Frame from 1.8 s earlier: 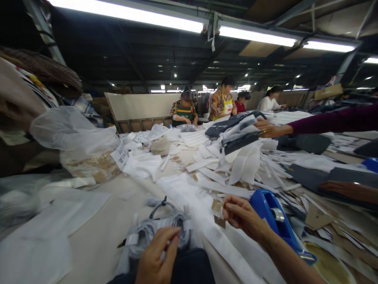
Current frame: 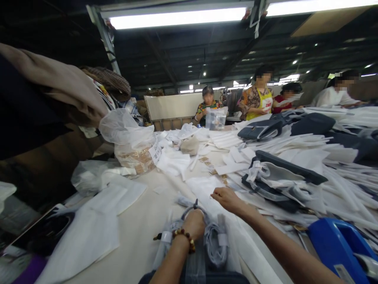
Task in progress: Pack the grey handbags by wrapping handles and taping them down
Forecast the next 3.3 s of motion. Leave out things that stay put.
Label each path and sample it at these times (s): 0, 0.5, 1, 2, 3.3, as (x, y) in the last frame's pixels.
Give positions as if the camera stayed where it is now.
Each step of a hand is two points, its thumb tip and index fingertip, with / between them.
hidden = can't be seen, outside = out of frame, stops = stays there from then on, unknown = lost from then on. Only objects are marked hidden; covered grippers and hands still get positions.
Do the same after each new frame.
grey handbag with wrapped handles: (194, 276) (205, 237) (206, 239) (193, 266) (189, 280)
brown cardboard hang tag: (235, 235) (227, 219) (227, 214) (203, 212) hidden
left hand: (209, 214)/(206, 215) (195, 214)/(202, 215) (198, 214)/(203, 218) (198, 208)/(198, 212) (199, 221)/(201, 207)
right hand: (207, 194)/(211, 198) (198, 211)/(204, 215) (216, 214)/(212, 211) (204, 211)/(202, 205) (202, 223)/(197, 197)

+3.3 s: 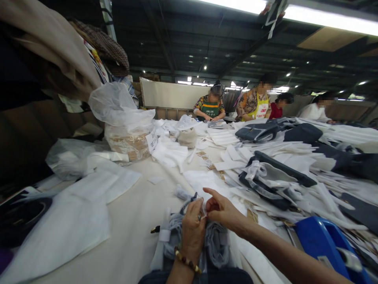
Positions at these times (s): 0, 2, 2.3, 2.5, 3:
grey handbag with wrapped handles: (198, 276) outside outside outside outside
white foam strip: hidden (227, 212) (278, 264) outside outside
left hand: (203, 215)/(205, 200) (213, 218)/(206, 199) unknown
right hand: (208, 218)/(201, 190) (259, 248)/(236, 231) outside outside outside/(295, 269)

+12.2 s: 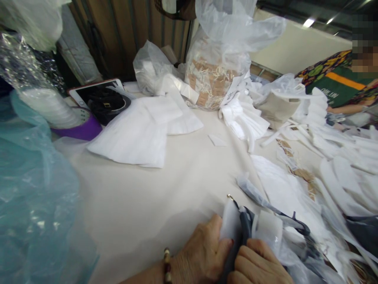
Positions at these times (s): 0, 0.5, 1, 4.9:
white foam strip: (228, 229) (229, 212) (187, 275) hidden
left hand: (231, 239)/(224, 244) (231, 257)/(228, 251) outside unknown

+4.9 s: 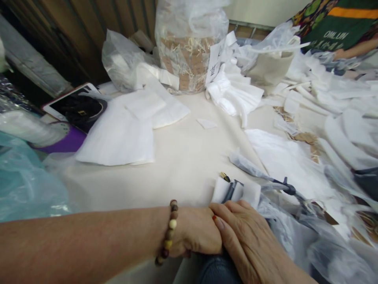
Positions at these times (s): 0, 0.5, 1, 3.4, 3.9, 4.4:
grey handbag with wrapped handles: (242, 272) (245, 282) (229, 273) hidden (367, 109) hidden
right hand: (231, 225)/(209, 222) (232, 224)/(212, 225) (224, 222)/(206, 222) unknown

